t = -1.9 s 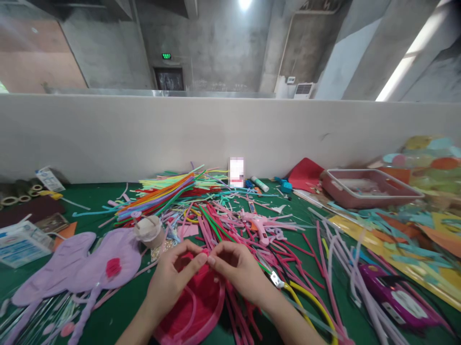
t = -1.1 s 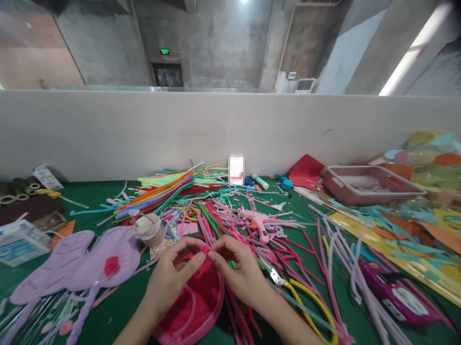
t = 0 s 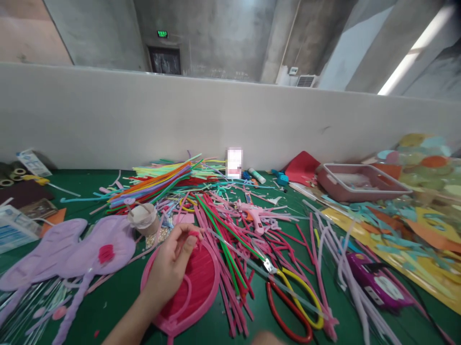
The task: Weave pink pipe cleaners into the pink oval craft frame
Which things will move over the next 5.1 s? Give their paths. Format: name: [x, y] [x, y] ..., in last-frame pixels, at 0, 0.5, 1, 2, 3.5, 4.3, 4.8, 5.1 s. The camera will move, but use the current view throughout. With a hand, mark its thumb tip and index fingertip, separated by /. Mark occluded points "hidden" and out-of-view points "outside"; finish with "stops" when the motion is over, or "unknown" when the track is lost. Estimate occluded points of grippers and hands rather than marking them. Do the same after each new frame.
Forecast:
hot pink pipe cleaner with coiled rosette end: [194, 235] [194, 232] [199, 237] [199, 236] [203, 240] [204, 247] [205, 241] [204, 239]
left hand: [196, 233]/[197, 235] [197, 235]/[195, 222] [201, 241]/[201, 236] [200, 240]/[195, 229] [200, 251]/[209, 248] [209, 256]/[207, 263] [201, 249]/[202, 259] [201, 249]/[206, 256]

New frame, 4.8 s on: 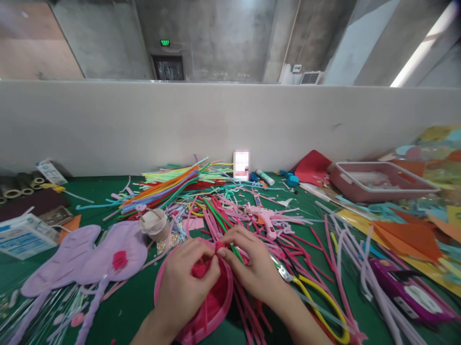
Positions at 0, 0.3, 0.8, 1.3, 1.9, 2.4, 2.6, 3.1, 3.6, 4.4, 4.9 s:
hot pink pipe cleaner with coiled rosette end: [218, 248] [218, 246] [222, 251] [216, 247] [216, 242] [212, 241] [210, 239] [215, 244] [217, 249] [222, 256] [213, 237]
left hand: [215, 256]/[216, 267] [215, 257]/[220, 264] [223, 260]/[216, 268] [214, 257]/[218, 263] [219, 247]/[219, 252] [213, 246]/[211, 254] [210, 244]/[209, 250] [217, 246]/[215, 255] [219, 249]/[218, 257] [226, 261]/[220, 270] [217, 243]/[214, 240]
right hand: [221, 249]/[218, 251] [220, 248]/[219, 253] [223, 250]/[221, 254] [220, 249]/[221, 254] [222, 242]/[214, 241] [220, 251]/[217, 248] [220, 256]/[212, 248] [222, 242]/[220, 241] [222, 252]/[217, 242] [222, 262]/[213, 251] [225, 239]/[222, 231]

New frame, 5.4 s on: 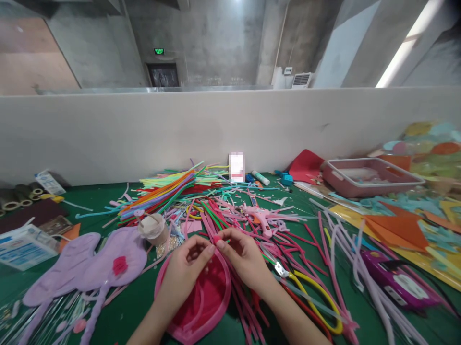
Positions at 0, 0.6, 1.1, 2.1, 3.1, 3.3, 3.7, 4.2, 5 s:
hot pink pipe cleaner with coiled rosette end: [216, 241] [215, 244] [215, 243] [213, 244] [209, 248] [208, 247] [204, 248] [213, 237] [209, 247]
left hand: [217, 246]/[214, 253] [217, 248]/[214, 255] [211, 247]/[211, 244] [210, 251]/[207, 253] [210, 251]/[213, 243] [211, 251]/[215, 242] [209, 249]/[213, 252] [202, 247]/[210, 232] [211, 244]/[211, 252]
right hand: [216, 240]/[215, 240] [215, 242]/[213, 244] [214, 243]/[215, 244] [215, 246]/[216, 255] [210, 253]/[211, 256] [209, 251]/[210, 258] [208, 253]/[209, 259] [213, 246]/[215, 252] [205, 255]/[210, 260]

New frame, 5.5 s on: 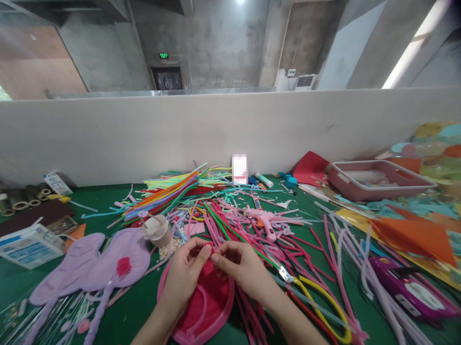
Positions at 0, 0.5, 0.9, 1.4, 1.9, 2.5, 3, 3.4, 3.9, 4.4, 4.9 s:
hot pink pipe cleaner with coiled rosette end: [211, 249] [214, 248] [213, 247] [215, 257] [212, 253] [211, 253] [214, 256] [213, 255] [214, 244] stops
left hand: [215, 245]/[214, 250] [212, 245]/[213, 247] [214, 243]/[213, 252] [217, 256]/[215, 266] [213, 251]/[209, 258] [212, 250]/[208, 258] [214, 253]/[213, 252] [213, 255]/[213, 254] [212, 242]/[211, 240] [212, 246]/[216, 247] [211, 241]/[213, 245]
right hand: [208, 258]/[214, 261] [213, 256]/[219, 262] [212, 255]/[218, 260] [218, 265]/[221, 270] [213, 256]/[216, 255] [211, 261]/[211, 259] [215, 262]/[216, 260] [213, 257]/[216, 254] [217, 249]/[216, 251] [218, 252]/[212, 251] [218, 250]/[212, 248]

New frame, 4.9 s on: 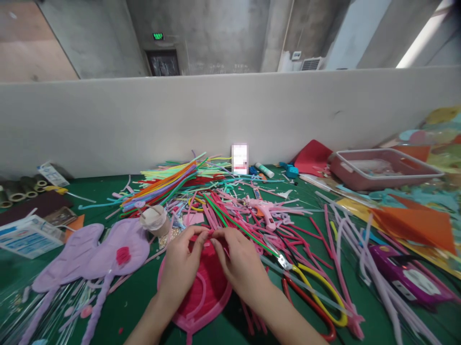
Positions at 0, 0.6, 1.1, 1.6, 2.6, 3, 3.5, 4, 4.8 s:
left hand: [209, 231]/[212, 235] [220, 240]/[220, 253] [215, 233]/[215, 247] [215, 238]/[217, 250] [212, 239]/[214, 242] [209, 235]/[212, 236] [216, 235]/[217, 246] [218, 242]/[216, 253] [215, 234]/[216, 238]
right hand: [216, 240]/[210, 238] [220, 243]/[214, 249] [218, 241]/[216, 232] [217, 239]/[218, 241] [213, 244]/[214, 239] [219, 242]/[218, 243] [218, 234]/[220, 238] [217, 242]/[222, 249] [217, 231]/[215, 236]

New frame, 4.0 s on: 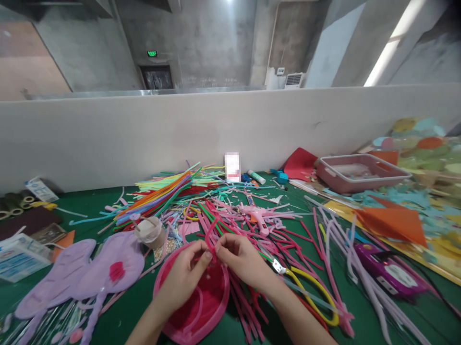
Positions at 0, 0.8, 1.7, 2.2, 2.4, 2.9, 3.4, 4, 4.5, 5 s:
hot pink pipe cleaner with coiled rosette end: [211, 245] [213, 240] [210, 238] [218, 237] [214, 244] stops
left hand: [213, 251]/[211, 262] [210, 242]/[211, 247] [206, 245]/[208, 251] [208, 244]/[210, 241] [208, 243]/[210, 246] [210, 242]/[210, 250] [207, 242]/[208, 249] [206, 247]/[207, 249] [211, 247]/[214, 258] [213, 248]/[213, 259]
right hand: [212, 250]/[217, 257] [212, 239]/[210, 245] [215, 238]/[213, 240] [221, 235]/[219, 233] [217, 242]/[213, 239] [216, 236]/[215, 245] [211, 242]/[212, 248] [212, 242]/[212, 251] [214, 240]/[213, 250] [214, 241]/[216, 252]

